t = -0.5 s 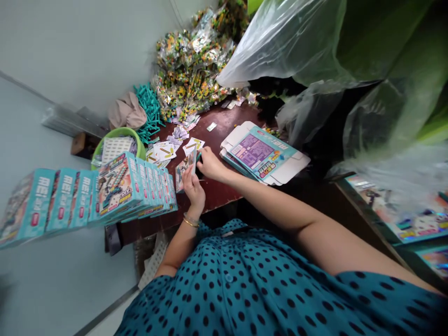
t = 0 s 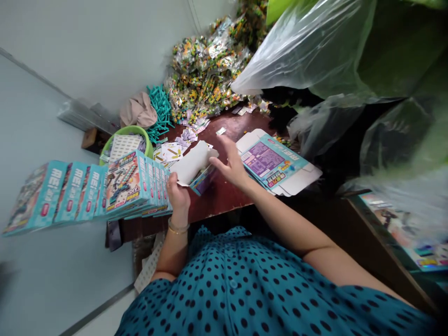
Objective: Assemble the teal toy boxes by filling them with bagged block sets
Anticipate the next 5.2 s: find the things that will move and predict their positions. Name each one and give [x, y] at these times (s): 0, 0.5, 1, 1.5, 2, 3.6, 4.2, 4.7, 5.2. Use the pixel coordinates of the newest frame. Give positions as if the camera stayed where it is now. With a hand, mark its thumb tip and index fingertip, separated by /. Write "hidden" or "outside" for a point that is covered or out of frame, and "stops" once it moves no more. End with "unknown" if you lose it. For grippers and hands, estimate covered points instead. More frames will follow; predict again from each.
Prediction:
teal toy box: [197, 171] [203, 177] [200, 182] [196, 183] [198, 183] hidden hidden hidden hidden
teal toy box: [274, 163] [274, 163] [274, 163] [274, 163] [274, 163] [262, 154] [265, 146] [269, 145] [278, 148]
left hand: [172, 173]/[182, 166] [182, 174]/[189, 169] [189, 173]/[192, 170] [196, 191]/[197, 182] [195, 192]/[190, 181] [245, 171]/[242, 164] [259, 164]/[250, 152] [258, 166]/[251, 157] unknown
right hand: [207, 159]/[205, 149] [207, 163]/[198, 156] [197, 172]/[188, 170] [208, 180]/[196, 177] [203, 192]/[194, 175] [255, 166]/[268, 142] unknown

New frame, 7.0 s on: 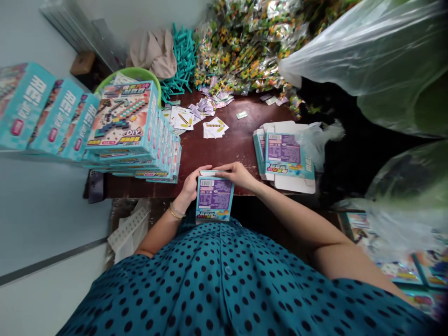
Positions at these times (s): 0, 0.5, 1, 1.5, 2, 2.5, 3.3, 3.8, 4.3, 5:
teal toy box: [214, 198] [210, 201] [212, 193] [206, 179] [211, 176] [202, 162] [199, 178] [198, 173] [201, 165] [201, 168]
small white label: [242, 115] [242, 115] [242, 115] [242, 115] [242, 113] [235, 180] hidden hidden hidden hidden
white pickaxe picture card: [215, 127] [215, 127] [215, 127] [215, 127] [215, 127] [215, 127] [212, 129] [217, 126] [209, 157] [201, 151]
left hand: [203, 171]/[209, 167] [202, 184]/[202, 183] [195, 170]/[197, 168] [220, 181]/[214, 164] [232, 185]/[229, 164] [184, 162]/[189, 165] [184, 176]/[192, 172] [182, 176]/[190, 171] [200, 163]/[204, 158] [197, 157]/[200, 153]
right hand: [215, 175]/[210, 172] [219, 190]/[212, 179] [223, 186]/[225, 165] [229, 168]/[235, 158] [235, 123]/[232, 123] [231, 196]/[230, 181] [213, 136]/[214, 130] [224, 130]/[222, 133] [222, 146]/[222, 151] [212, 144]/[206, 142]

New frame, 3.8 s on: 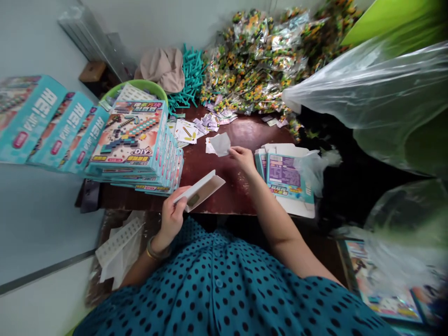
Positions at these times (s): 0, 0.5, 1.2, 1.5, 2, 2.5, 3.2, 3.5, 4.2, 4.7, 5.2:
teal toy box: [200, 191] [205, 184] [203, 186] [203, 180] [198, 168] [206, 149] [217, 167] stops
white pickaxe picture card: [221, 144] [216, 180] [209, 174] [202, 175] hidden hidden hidden hidden hidden hidden hidden
teal brick separator: hidden hidden hidden hidden hidden hidden [208, 168] [207, 164] hidden hidden [238, 175]
bag of colorful blocks: hidden hidden hidden hidden hidden hidden hidden [252, 86] [220, 166] [225, 174] [228, 190]
left hand: [185, 197]/[193, 191] [206, 185]/[209, 178] [202, 178]/[204, 172] [191, 177]/[196, 171] [182, 170]/[188, 159] [195, 151]/[188, 140] [211, 155]/[212, 153] [210, 154]/[213, 158] [227, 160]/[228, 157] [230, 169]/[233, 168] [226, 172]/[228, 169]
right hand: [227, 148]/[225, 151] [229, 171]/[228, 174] [220, 169]/[213, 166] [209, 180]/[207, 171] [200, 111]/[199, 115] [196, 100]/[192, 102] unknown

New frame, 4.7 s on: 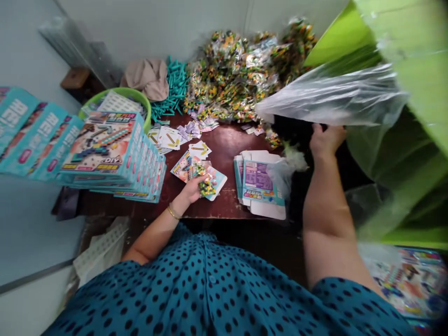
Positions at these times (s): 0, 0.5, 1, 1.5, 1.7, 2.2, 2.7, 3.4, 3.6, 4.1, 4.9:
teal toy box: [197, 175] [197, 175] [197, 175] [197, 175] [197, 175] [197, 175] [194, 169] [205, 172] [191, 165] [201, 177] [182, 185]
teal brick separator: hidden [213, 181] [232, 193] [212, 175] hidden hidden hidden hidden hidden hidden hidden
bag of colorful blocks: [204, 180] [203, 195] [217, 204] [215, 199] [210, 196] [213, 197] [232, 189] [210, 180] hidden hidden hidden
black baseplate: hidden [199, 186] [219, 194] [212, 189] [208, 185] [211, 186] hidden hidden hidden hidden hidden
black baseplate: hidden hidden hidden hidden hidden hidden hidden hidden hidden [272, 131] [180, 185]
left hand: [208, 175]/[211, 174] [201, 179]/[204, 175] [217, 191]/[217, 189] [211, 185]/[213, 182] [202, 180]/[208, 180] [209, 183]/[205, 176] [208, 184]/[211, 173] [205, 176]/[207, 169] [179, 166]/[180, 163] [190, 176]/[194, 174] [169, 170]/[179, 173]
right hand: [309, 124]/[308, 122] [205, 178]/[204, 173] [217, 203]/[217, 196] [225, 185]/[222, 179] [217, 190]/[214, 185] [219, 199]/[214, 192] [239, 198]/[238, 192] [214, 177]/[210, 171] [248, 153]/[240, 147] [267, 140]/[268, 133] [189, 183]/[182, 179]

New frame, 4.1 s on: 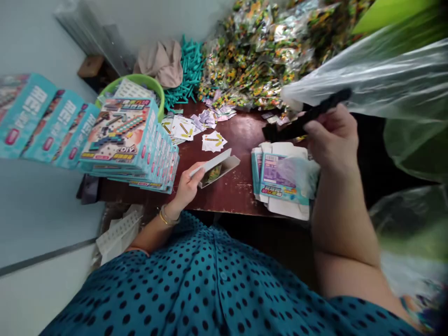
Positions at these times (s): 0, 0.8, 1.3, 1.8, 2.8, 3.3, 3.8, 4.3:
teal toy box: [216, 169] [190, 179] [196, 170] [197, 177] [195, 188] [201, 183] [212, 143] [105, 123]
black baseplate: [307, 116] [193, 177] [198, 169] [203, 171] hidden hidden hidden hidden
left hand: [204, 167]/[209, 165] [183, 161]/[192, 164] [185, 173]/[190, 164] [190, 171]/[190, 163] [189, 195]/[193, 186] [197, 194]/[196, 184] [191, 200]/[195, 191] [190, 203]/[195, 199]
right hand: [299, 127]/[301, 119] [203, 174]/[196, 171] [212, 157]/[212, 142] [212, 158]/[203, 150] [207, 190]/[196, 182] [207, 195]/[210, 179] [231, 136]/[239, 118] [190, 130]/[195, 117]

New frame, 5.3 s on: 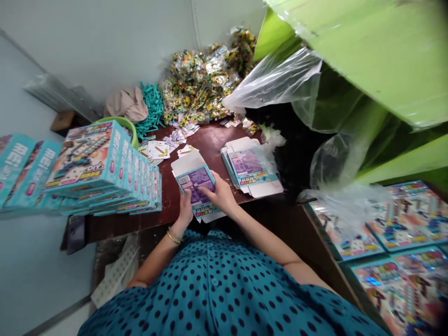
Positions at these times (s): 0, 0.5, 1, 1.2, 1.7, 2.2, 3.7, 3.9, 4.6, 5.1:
teal toy box: [197, 186] [192, 212] [195, 218] [195, 219] [192, 217] [192, 197] [181, 176] [171, 179] [169, 185] [168, 176]
white pickaxe picture card: [186, 151] [186, 151] [186, 151] [186, 151] [186, 151] [186, 151] [186, 151] [186, 151] [186, 154] [175, 168]
left hand: [189, 189]/[187, 181] [173, 191]/[178, 190] [184, 197]/[187, 196] [185, 198]/[189, 192] [180, 204]/[182, 203] [168, 190]/[173, 185] [174, 185]/[178, 182] [163, 189]/[169, 185] [161, 194]/[166, 190] [162, 179]/[168, 174]
right hand: [201, 186]/[206, 171] [201, 192]/[196, 189] [198, 192]/[195, 191] [194, 196]/[189, 196] [201, 200]/[195, 196] [197, 195]/[196, 177] [205, 195]/[196, 191] [187, 160]/[183, 158] [191, 155]/[193, 151] [187, 168]/[181, 170]

